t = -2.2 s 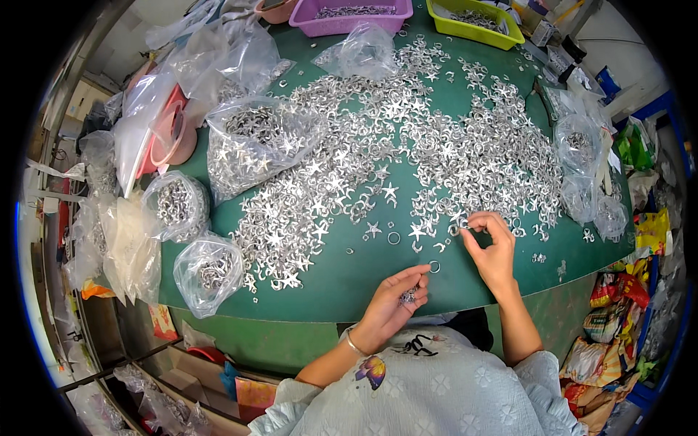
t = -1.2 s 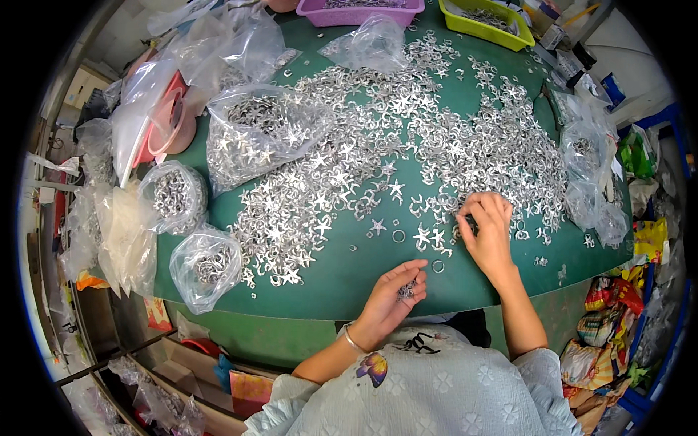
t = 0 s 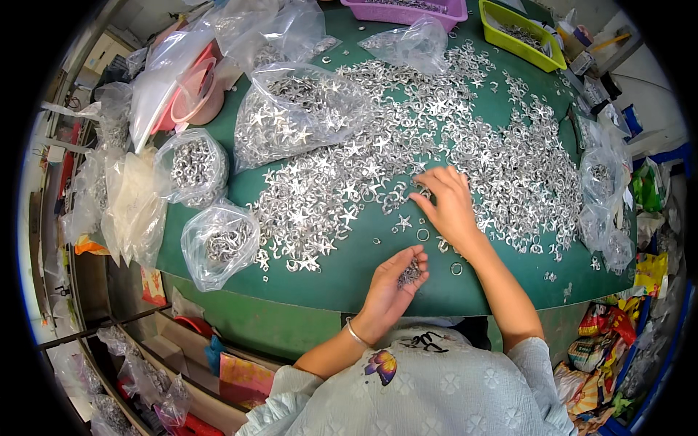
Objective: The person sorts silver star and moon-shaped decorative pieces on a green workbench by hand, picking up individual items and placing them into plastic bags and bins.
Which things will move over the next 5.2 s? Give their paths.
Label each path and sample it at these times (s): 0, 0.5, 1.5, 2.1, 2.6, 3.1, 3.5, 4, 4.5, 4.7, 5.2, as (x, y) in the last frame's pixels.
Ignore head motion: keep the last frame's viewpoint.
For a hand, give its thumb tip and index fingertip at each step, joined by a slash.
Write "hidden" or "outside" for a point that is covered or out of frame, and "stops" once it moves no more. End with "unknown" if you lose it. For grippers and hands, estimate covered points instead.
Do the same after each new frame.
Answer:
handful of small silver pieces: (409, 274) (404, 272) (395, 294) (363, 291) (381, 290) (391, 283) (392, 290) (384, 290) (386, 290) (387, 291) (393, 293)
left hand: (406, 252)/(420, 247) (401, 246)/(413, 242) (402, 275)/(409, 264) (361, 274)/(367, 262) (381, 272)/(389, 261) (391, 267)/(401, 254) (390, 272)/(403, 261) (380, 267)/(397, 269) (383, 266)/(401, 269) (384, 267)/(402, 269) (391, 270)/(408, 273)
right hand: (418, 194)/(420, 187) (395, 176)/(396, 154) (461, 235)/(453, 228) (449, 252)/(443, 231) (452, 224)/(449, 199) (447, 212)/(462, 181) (412, 256)/(413, 219) (406, 216)/(401, 192) (405, 253)/(401, 228) (446, 225)/(446, 209) (430, 261)/(437, 230)

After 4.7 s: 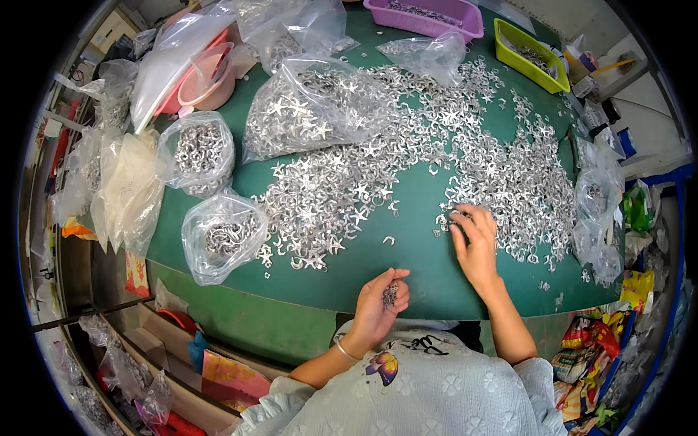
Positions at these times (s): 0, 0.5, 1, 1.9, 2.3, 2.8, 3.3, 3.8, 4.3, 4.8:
handful of small silver pieces: (390, 293) (396, 296) (381, 338) (386, 323) (372, 329) (353, 339) (341, 327) (343, 320) (345, 324) (365, 335)
left hand: (389, 270)/(407, 272) (396, 273)/(412, 276) (385, 318)/(401, 328) (386, 304)/(399, 307) (380, 307)/(383, 325) (361, 315)/(361, 344) (339, 298)/(345, 321) (342, 290)/(349, 314) (337, 298)/(352, 315) (368, 314)/(381, 332)
right hand: (451, 232)/(452, 216) (432, 266)/(441, 236) (418, 289)/(423, 249) (386, 323)/(376, 315) (313, 269)/(300, 252) (370, 226)/(361, 205) (393, 219)/(385, 197) (380, 237)/(375, 214) (377, 299)/(359, 269) (363, 291)/(354, 251)

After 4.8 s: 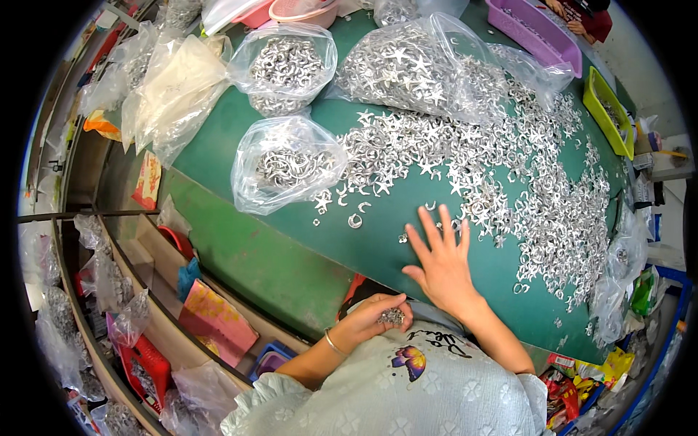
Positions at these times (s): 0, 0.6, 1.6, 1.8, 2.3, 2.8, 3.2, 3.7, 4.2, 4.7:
handful of small silver pieces: (392, 316) (379, 307) (391, 311) (390, 311) (389, 311) (388, 314) (390, 318) (391, 322) (404, 322) (406, 322)
large silver hoop piece: hidden hidden hidden hidden hidden hidden hidden hidden (499, 193) (492, 238)
left hand: (401, 295)/(408, 317) (388, 282)/(403, 287) (402, 294)/(410, 311) (403, 296)/(409, 312) (402, 296)/(408, 311) (401, 297)/(407, 314) (404, 299)/(409, 318) (406, 305)/(410, 324) (418, 301)/(421, 326) (419, 300)/(423, 324)
right hand: (405, 270)/(412, 228) (395, 334)/(380, 310) (446, 160)/(462, 138) (439, 173)/(450, 145) (427, 188)/(432, 160) (502, 217)/(505, 203) (443, 241)/(444, 219) (508, 235)/(516, 229) (502, 196)/(501, 191) (495, 236)/(489, 215)

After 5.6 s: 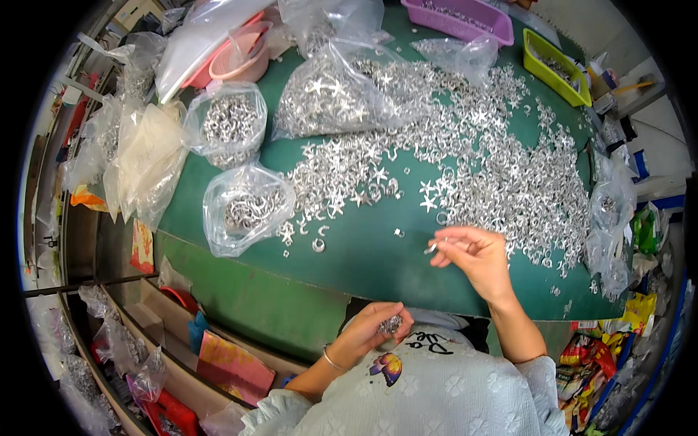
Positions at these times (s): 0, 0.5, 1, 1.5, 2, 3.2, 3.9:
handful of small silver pieces: (389, 325) (388, 305) (391, 304) (393, 309) (391, 311) (393, 317) (392, 319)
left hand: (398, 301)/(407, 324) (395, 280)/(402, 304) (397, 282)/(407, 301) (401, 287)/(411, 307) (398, 288)/(410, 309) (401, 295)/(414, 313) (400, 297)/(413, 315)
right hand: (441, 244)/(434, 234) (520, 46)/(515, 36) (403, 181)/(402, 160) (359, 218)/(351, 183) (431, 210)/(424, 203) (400, 202)/(398, 198) (343, 241)/(328, 220)

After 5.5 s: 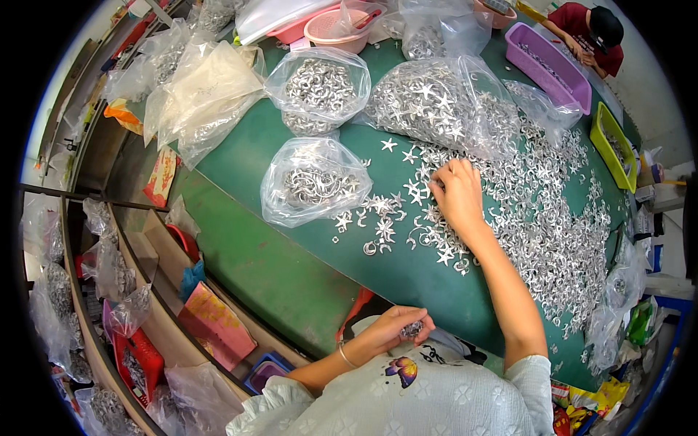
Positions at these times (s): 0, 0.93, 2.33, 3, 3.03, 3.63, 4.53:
handful of small silver pieces: (411, 329) (415, 328) (414, 327) (418, 312) (418, 313) (415, 319) (419, 321)
small bunch of silver star and moon pieces: hidden hidden hidden hidden hidden (478, 230) (484, 214)
left hand: (424, 310)/(430, 329) (428, 310)/(434, 328) (428, 307)/(435, 327) (425, 289)/(435, 301) (425, 291)/(435, 302) (424, 297)/(433, 310) (428, 300)/(437, 313)
right hand: (432, 184)/(436, 177) (446, 183)/(447, 179) (472, 190)/(471, 186) (459, 249)/(460, 250) (455, 249)/(456, 250) (477, 224)/(470, 224) (480, 210)/(479, 210)

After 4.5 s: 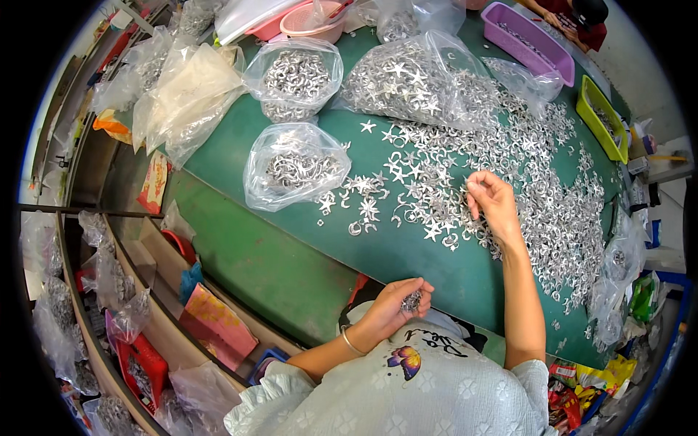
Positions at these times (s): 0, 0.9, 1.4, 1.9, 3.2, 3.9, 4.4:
small bunch of silver star and moon pieces: (470, 189) (463, 187) (458, 186) (418, 198) (378, 186) (460, 244) (599, 308)
right hand: (466, 184)/(464, 185) (425, 172)/(427, 166) (457, 163)/(448, 166) (404, 203)/(406, 202) (361, 157)/(347, 170) (476, 224)/(447, 219) (610, 305)/(611, 295)

